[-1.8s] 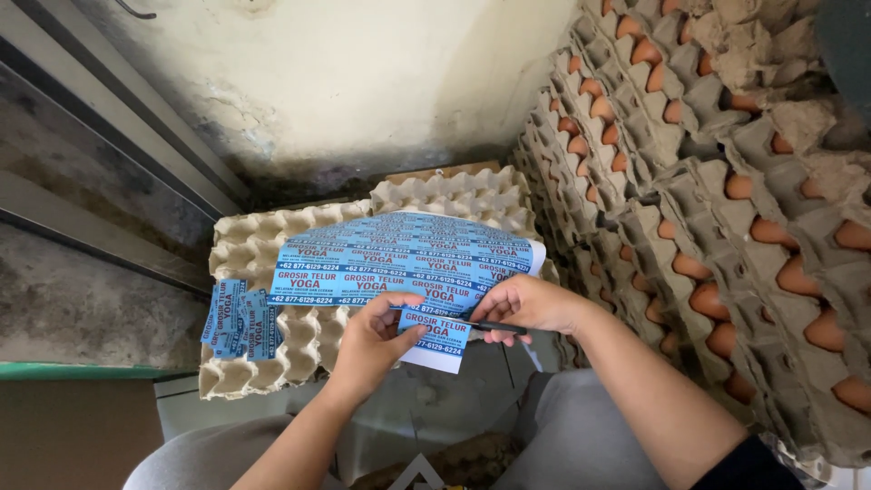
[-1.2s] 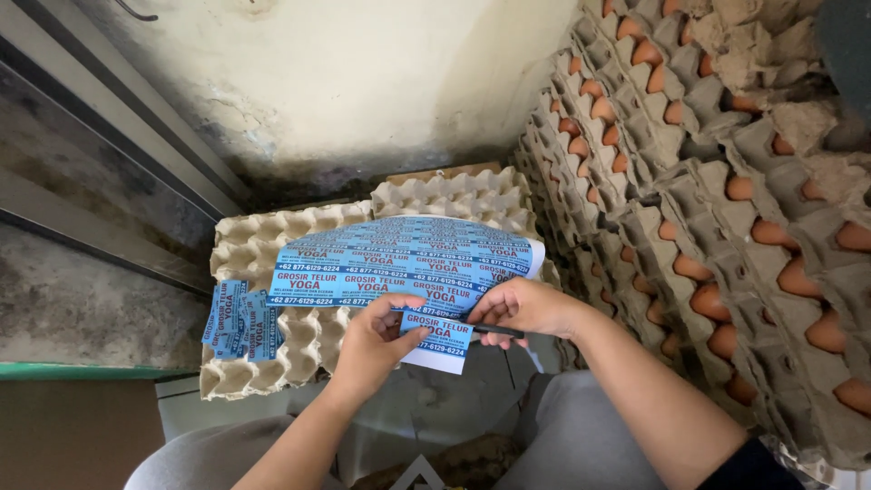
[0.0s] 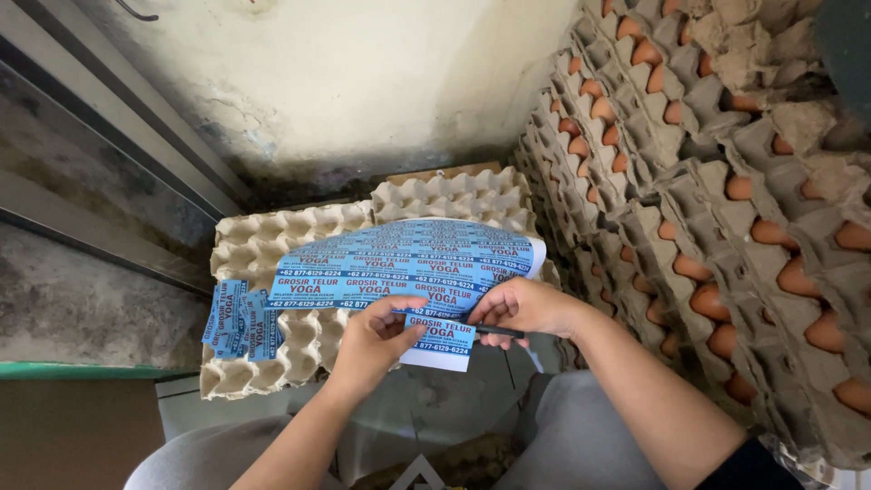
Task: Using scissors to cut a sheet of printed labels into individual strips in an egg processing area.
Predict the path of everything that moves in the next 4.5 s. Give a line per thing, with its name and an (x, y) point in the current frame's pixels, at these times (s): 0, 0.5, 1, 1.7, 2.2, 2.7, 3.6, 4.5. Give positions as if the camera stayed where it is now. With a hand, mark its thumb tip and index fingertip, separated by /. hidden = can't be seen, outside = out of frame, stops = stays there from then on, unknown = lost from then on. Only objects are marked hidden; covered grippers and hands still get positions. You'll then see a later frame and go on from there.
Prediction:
black-handled scissors: (480, 328) (481, 329) (481, 328) (481, 331) (478, 332) (478, 331) (486, 334) (504, 263)
sheet of blue printed labels: (410, 263) (409, 263) (410, 265) (411, 267) (413, 268) (413, 269) (412, 268) (410, 285)
blue label with white margin: (438, 340) (439, 344) (441, 344) (441, 346) (442, 348) (443, 351) (445, 355) (453, 394)
left hand: (422, 337)/(421, 306) (423, 337)/(422, 307) (424, 338)/(423, 308) (425, 340)/(426, 311) (427, 342)/(428, 313) (429, 344)/(428, 315) (433, 346)/(431, 308) (439, 378)/(398, 325)
right hand: (489, 346)/(474, 322) (488, 346)/(474, 324) (491, 347)/(478, 325) (488, 350)/(475, 327) (486, 352)/(472, 329) (485, 352)/(471, 329) (493, 352)/(481, 332) (498, 273)/(500, 273)

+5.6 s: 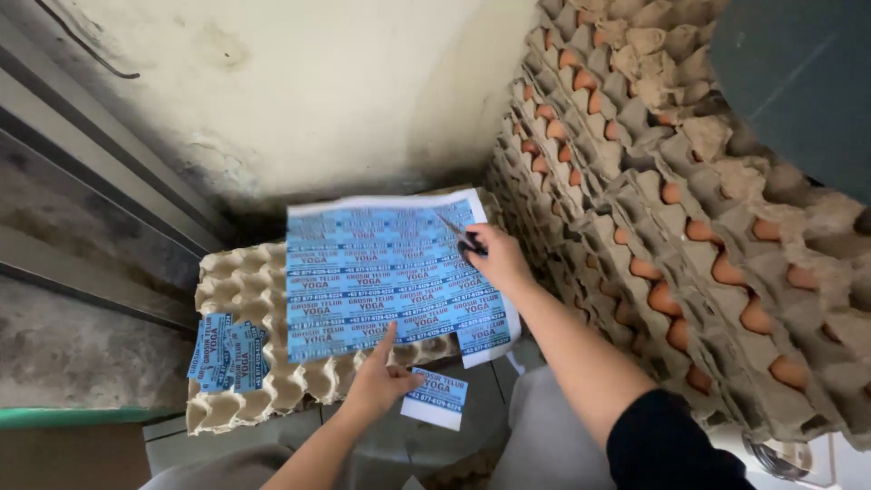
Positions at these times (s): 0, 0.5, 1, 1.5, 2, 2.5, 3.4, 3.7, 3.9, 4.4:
black-handled scissors: (464, 238) (469, 237) (453, 288) (446, 308) (459, 372) (446, 397) (435, 380) stops
blue label with white margin: (435, 397) (415, 341) (406, 312) (424, 346) (382, 320) (380, 314) (390, 306) stops
left hand: (423, 381)/(389, 323) (387, 338)/(388, 324) (385, 322)/(383, 303) (424, 370)/(420, 343) (392, 356)/(375, 319) (395, 347)/(381, 315) (403, 339)/(391, 309) stops
right hand: (467, 255)/(466, 228) (466, 251)/(466, 222) (425, 303)/(439, 268) (429, 324)/(432, 279) (435, 384)/(452, 344) (431, 413)/(438, 377) (424, 397)/(429, 372) stops

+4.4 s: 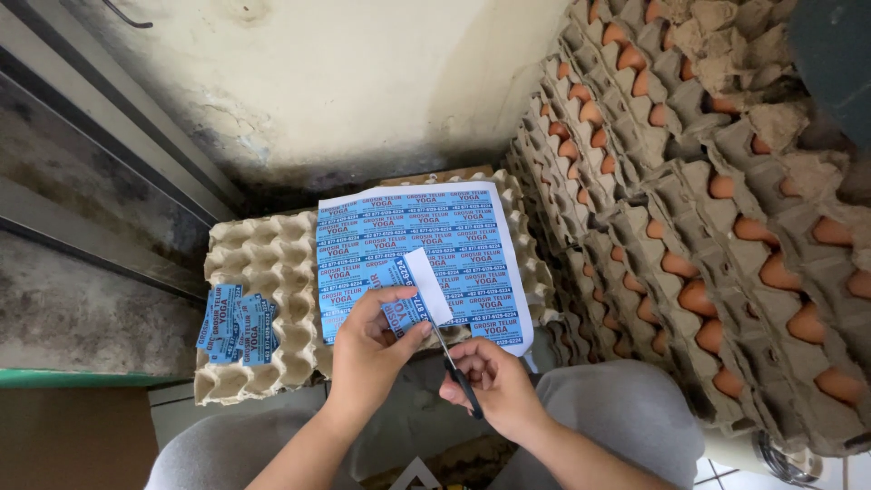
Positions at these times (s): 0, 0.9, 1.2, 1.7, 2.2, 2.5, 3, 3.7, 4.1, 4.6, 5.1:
blue label with white margin: (414, 293) (414, 298) (421, 301) (420, 301) (421, 304) (426, 308) (426, 307) (427, 318) (426, 318) (426, 318) (432, 324)
left hand: (425, 326)/(415, 295) (406, 314)/(401, 284) (413, 319)/(406, 287) (414, 319)/(405, 287) (414, 321)/(408, 290) (420, 324)/(414, 293) (419, 324)/(412, 291) (410, 319)/(407, 291) (410, 317)/(406, 290) (412, 319)/(407, 290) (417, 324)/(414, 296)

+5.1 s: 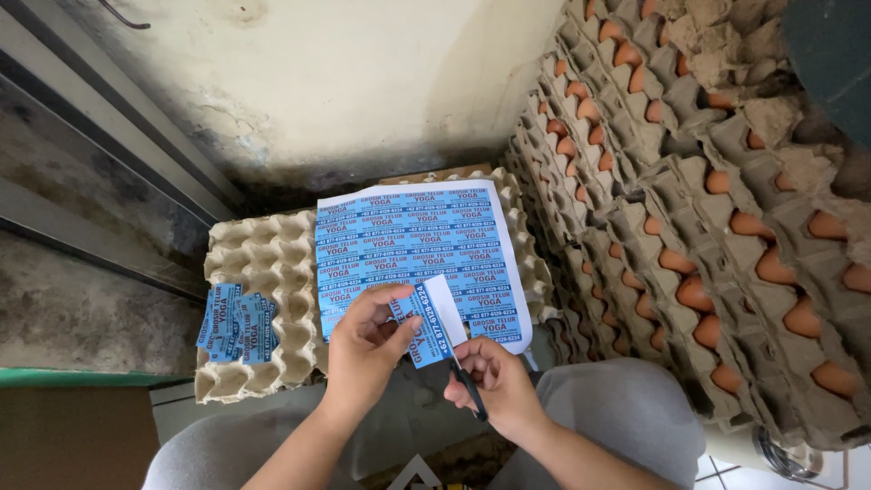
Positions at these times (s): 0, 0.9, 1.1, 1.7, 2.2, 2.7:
right hand: (446, 386)/(454, 363) (446, 388)/(451, 349) (452, 392)/(454, 346) (455, 380)/(455, 343) (465, 365)/(455, 347) (453, 378)/(455, 351)

